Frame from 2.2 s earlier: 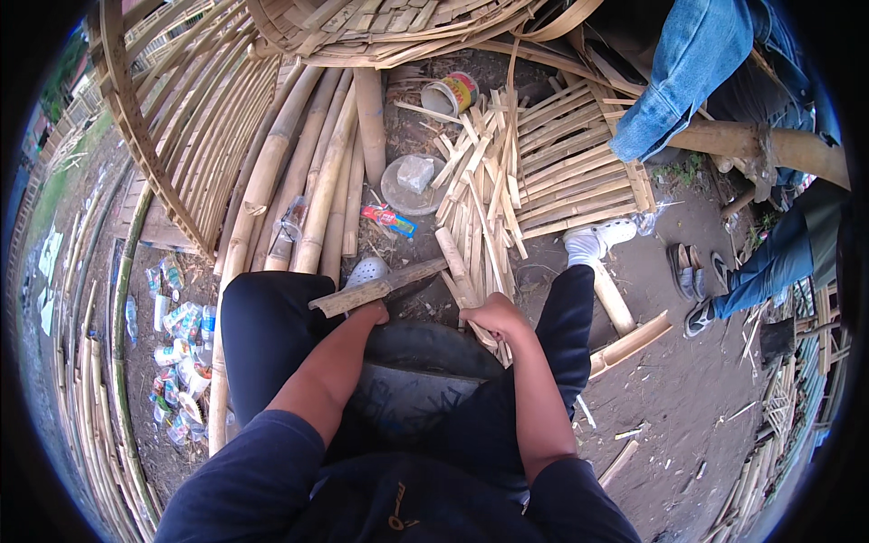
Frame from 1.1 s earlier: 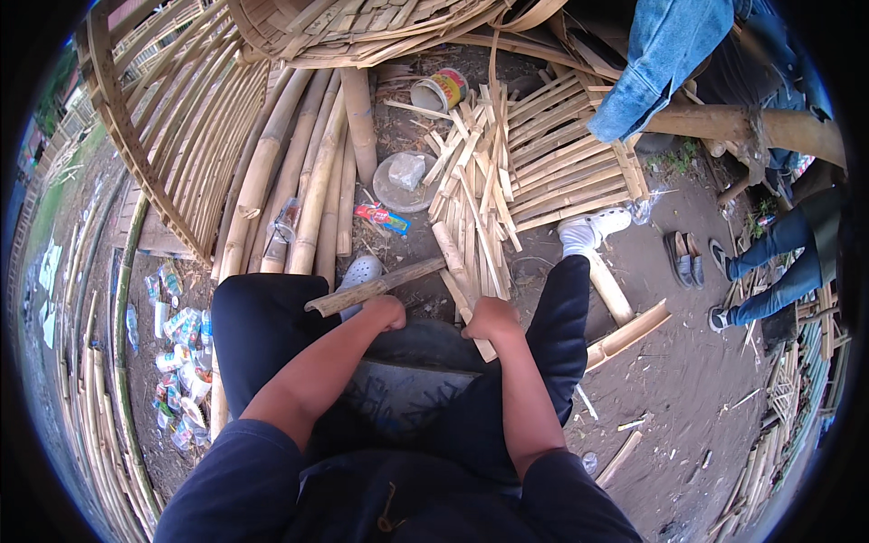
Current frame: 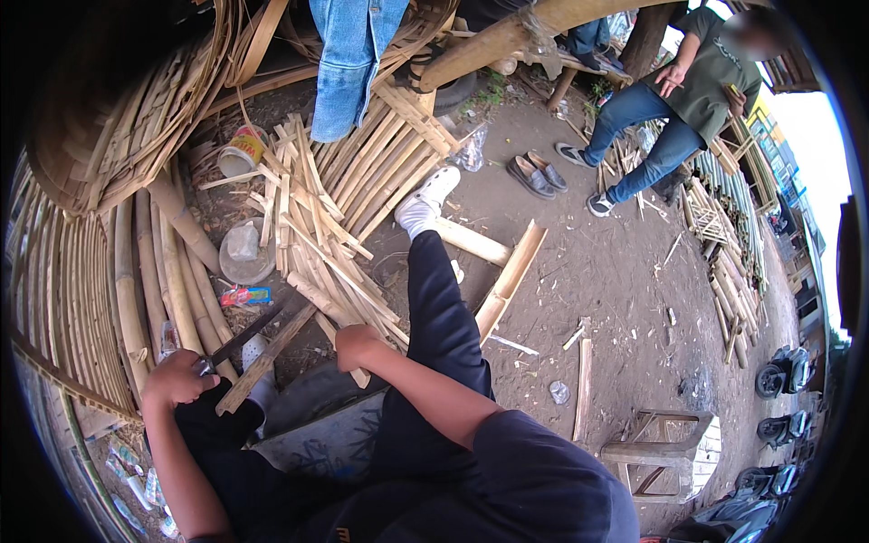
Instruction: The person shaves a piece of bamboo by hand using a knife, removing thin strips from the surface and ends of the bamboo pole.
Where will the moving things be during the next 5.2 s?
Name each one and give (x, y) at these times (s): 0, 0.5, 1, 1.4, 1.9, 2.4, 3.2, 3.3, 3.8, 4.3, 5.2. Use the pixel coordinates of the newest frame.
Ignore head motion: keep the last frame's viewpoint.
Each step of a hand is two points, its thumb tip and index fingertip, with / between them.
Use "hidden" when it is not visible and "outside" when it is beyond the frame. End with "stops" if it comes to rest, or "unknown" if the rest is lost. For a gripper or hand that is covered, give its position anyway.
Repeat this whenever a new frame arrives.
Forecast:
long knife with metal handle: (242, 339) (219, 279) (199, 274) (187, 282) (195, 290) (200, 292) (209, 296) (217, 291) (255, 350) (276, 345) (282, 330)
wide curved split bamboo piece: (266, 358) (266, 358) (266, 358) (266, 358) (266, 358) (266, 358) (266, 358) (266, 358) (266, 358) (261, 352) (283, 305)
narrow bamboo strip: (342, 349) (329, 356) (332, 363) (341, 353) (332, 365) (324, 366) (334, 329) (342, 321) (344, 324) (347, 319) (351, 314)
left hand: (215, 385)/(197, 383) (206, 342)/(198, 351) (196, 326)/(195, 332) stops
right hand: (349, 367)/(355, 357) (321, 371)/(346, 376) (333, 390)/(347, 376) (339, 370)/(363, 365) (328, 383)/(330, 378) (337, 369)/(326, 369) (348, 333)/(333, 327) (362, 326)/(338, 318) (358, 328)/(341, 323) (357, 324)/(345, 316) (366, 320)/(347, 312)

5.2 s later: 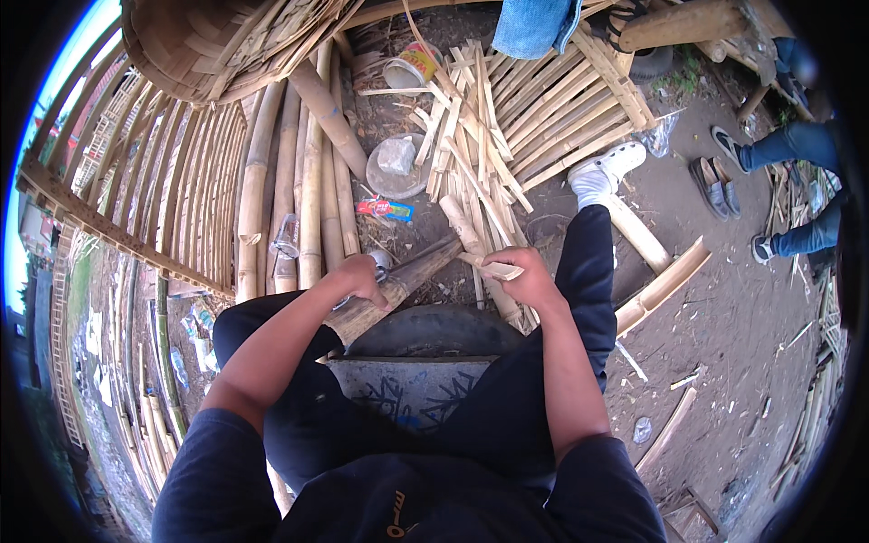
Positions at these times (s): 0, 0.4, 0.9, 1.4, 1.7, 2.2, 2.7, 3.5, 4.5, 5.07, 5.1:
long knife with metal handle: (410, 257) (415, 258) (379, 221) (354, 202) (312, 193) (286, 195) (296, 191) (358, 176) (402, 178) (363, 176) (359, 177)
wide curved split bamboo piece: (391, 291) (391, 294) (381, 269) (339, 260) (281, 266) (248, 259) (249, 265) (383, 209) (460, 182) (407, 191) (402, 192)
narrow bamboo strip: (490, 266) (493, 253) (500, 245) (524, 235) (563, 216) (638, 216) (694, 178) hidden hidden hidden hidden
left hand: (385, 311)/(361, 282) (401, 297)/(376, 277) (385, 247)/(390, 252) (368, 231)/(378, 236) (329, 231)/(343, 236) (286, 226)/(296, 230) (304, 229)/(320, 232) (391, 182)/(393, 188) (435, 171)/(442, 176) (392, 180)/(387, 187) (386, 180)/(381, 188)
right hand: (503, 278)/(486, 263) (491, 262)/(491, 252) (494, 246)/(502, 241) (532, 229)/(535, 230) (610, 207)/(606, 209) (713, 219)/(703, 226) (743, 209)/(736, 209) (433, 260)/(449, 210) (478, 191)/(486, 190) (451, 196)/(458, 195) (449, 197)/(457, 196)

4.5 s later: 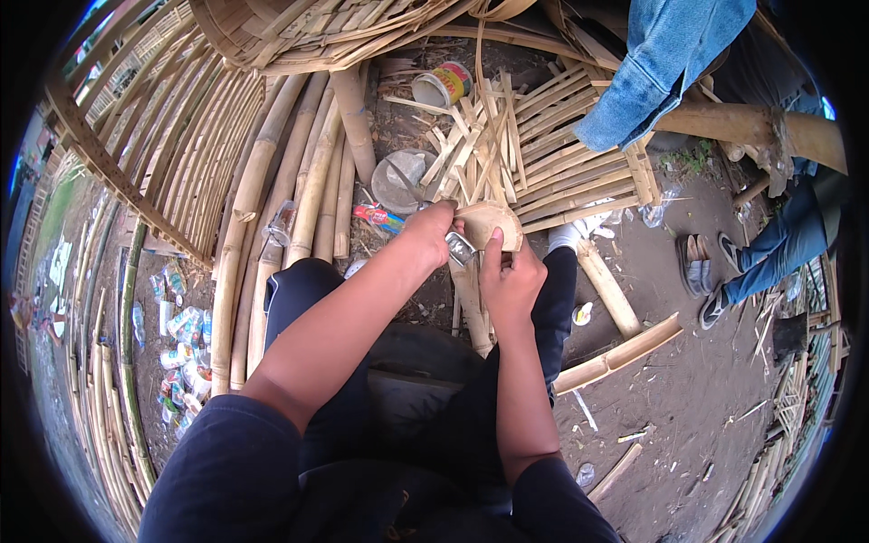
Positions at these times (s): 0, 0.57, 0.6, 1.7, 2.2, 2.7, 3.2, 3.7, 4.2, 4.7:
long knife with metal handle: (418, 198) (387, 190) (383, 189) (408, 190) (419, 188) (420, 176) (407, 153) (391, 153) (377, 158) (374, 136)
wide curved split bamboo piece: (487, 225) (449, 222) (444, 223) (409, 204) (422, 206) (432, 195) (422, 179) (400, 172) (382, 171) (373, 171)
thick round bamboo tube: (470, 299) (470, 299) (470, 299) (470, 299) (470, 299) (470, 299) (462, 280) (457, 277) (443, 275) (443, 277)
left hand: (451, 200)/(457, 207) (414, 201)/(407, 207) (409, 200)/(402, 206) (386, 269)/(375, 272) (366, 248)/(364, 262) (374, 207)/(364, 225) (364, 179)/(356, 193) (356, 190)/(347, 211) (357, 198)/(336, 202) (359, 181)/(339, 193)
right hand: (496, 234)/(502, 234) (463, 229)/(469, 229) (460, 229)/(467, 229) (428, 203)/(440, 212) (433, 219)/(440, 215) (454, 269)/(460, 267) (458, 312)/(471, 310) (474, 310)/(482, 309) (458, 311)/(473, 307) (452, 273)/(452, 279)

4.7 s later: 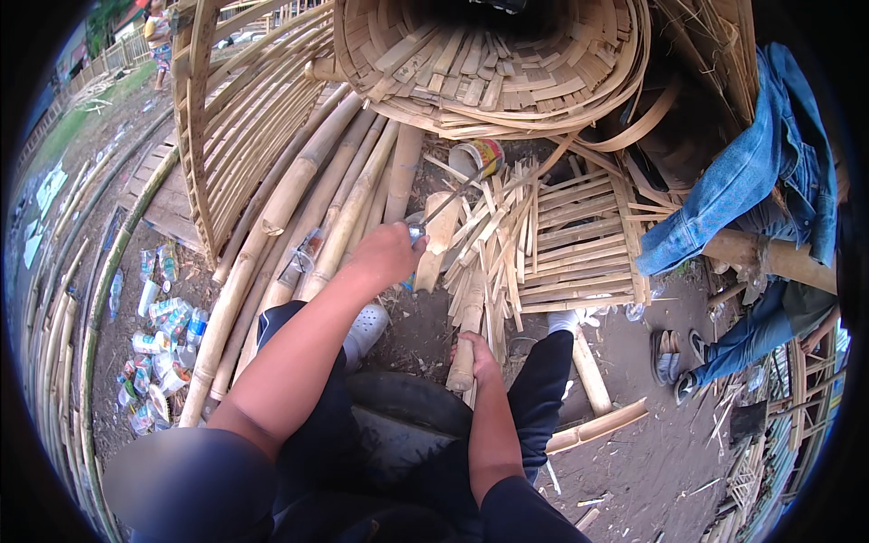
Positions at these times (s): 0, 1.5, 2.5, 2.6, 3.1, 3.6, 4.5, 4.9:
long knife with metal handle: (447, 202) (449, 231) (461, 275) (462, 274) (469, 261) (469, 265) (465, 272) (450, 270)
wide curved split bamboo piece: (437, 233) (456, 241) (463, 263) (465, 264) (468, 259) (473, 267) (467, 273) (452, 269)
thick round bamboo tube: (467, 339) (549, 250) (519, 233) (519, 232) (542, 252) (536, 262) (515, 284) (682, 291)
left hand: (425, 240)/(397, 243) (419, 281)/(397, 266) (433, 307)/(421, 290) (434, 307)/(421, 291) (440, 304)/(420, 294) (424, 304)/(414, 292) (416, 317)/(409, 306) (406, 318)/(400, 307)
right hand: (460, 335)/(457, 341) (469, 307)/(478, 290) (464, 289)/(473, 278) (462, 290)/(472, 277) (491, 302)/(498, 290) (529, 317)/(538, 305) (522, 334)/(534, 328) (619, 271)/(626, 272)

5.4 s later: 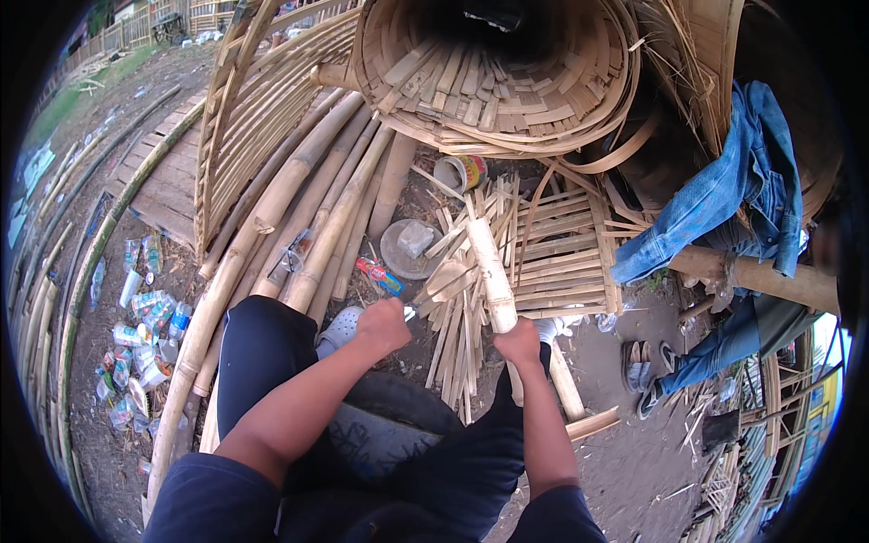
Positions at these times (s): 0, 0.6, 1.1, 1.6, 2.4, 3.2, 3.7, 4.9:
long knife with metal handle: (443, 289) (433, 293) (431, 281) (429, 293) (438, 301) (403, 320) (402, 299) (401, 302)
wide curved split bamboo piece: (447, 282) (435, 292) (419, 279) (441, 288) (461, 287) (433, 314) (445, 271) (465, 236)
thick round bamboo tube: (498, 295) (484, 295) (498, 278) (486, 310) (495, 318) (464, 326) (516, 274) (472, 296)
left hand: (398, 327)/(392, 319) (391, 323)/(383, 311) (392, 316)/(382, 308) (393, 318)/(385, 309) (388, 326)/(379, 316) (375, 332)/(368, 320) (376, 326)/(370, 319) (370, 331)/(364, 326)
right hand: (499, 335)/(510, 330) (483, 336)/(493, 330) (504, 318)/(514, 311) (483, 343)/(494, 339) (488, 335)/(499, 332) (471, 346)/(482, 339) (498, 308)/(507, 304) (469, 327)/(478, 322)

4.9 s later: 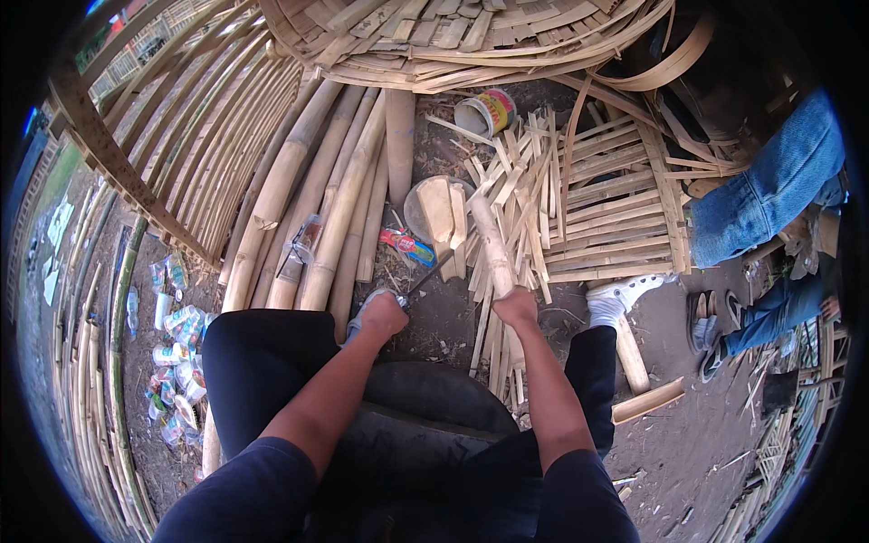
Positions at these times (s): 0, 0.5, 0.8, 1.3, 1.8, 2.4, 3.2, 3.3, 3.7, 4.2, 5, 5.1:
long knife with metal handle: (426, 277) (425, 289) (426, 290) (425, 290) (426, 292) (400, 323) (420, 299) (393, 292) (416, 298) (415, 295) (374, 254) (370, 239)
wide curved split bamboo piece: (440, 221) (437, 256) (439, 245) (431, 239) (441, 250) (355, 250) stops
thick round bamboo tube: (500, 269) (508, 249) (501, 259) (490, 294) (470, 321) stops
narrow bamboo strip: (459, 224) (460, 256) (464, 248) (458, 243) (470, 256) (498, 266) (569, 292) (540, 274) (590, 182) hidden hidden hidden
left hand: (395, 316)/(389, 310) (398, 325)/(391, 314) (398, 326)/(391, 314) (397, 326)/(388, 314) (397, 331)/(394, 334) (406, 334)/(404, 337) (399, 343)/(396, 345) (390, 345)/(385, 345) (397, 345)/(394, 346) (399, 328)/(392, 335) (319, 265)/(326, 255) (320, 250)/(320, 246)
right hand: (506, 297)/(517, 289) (512, 286)/(525, 278) (503, 301)/(515, 293) (476, 300)/(510, 282) (473, 242)/(479, 240) (521, 243)/(524, 245) (645, 281)/(632, 295) (632, 275)/(620, 287) (583, 223)/(588, 235) (459, 319)/(463, 327) (425, 324)/(433, 324) (409, 309)/(421, 301)

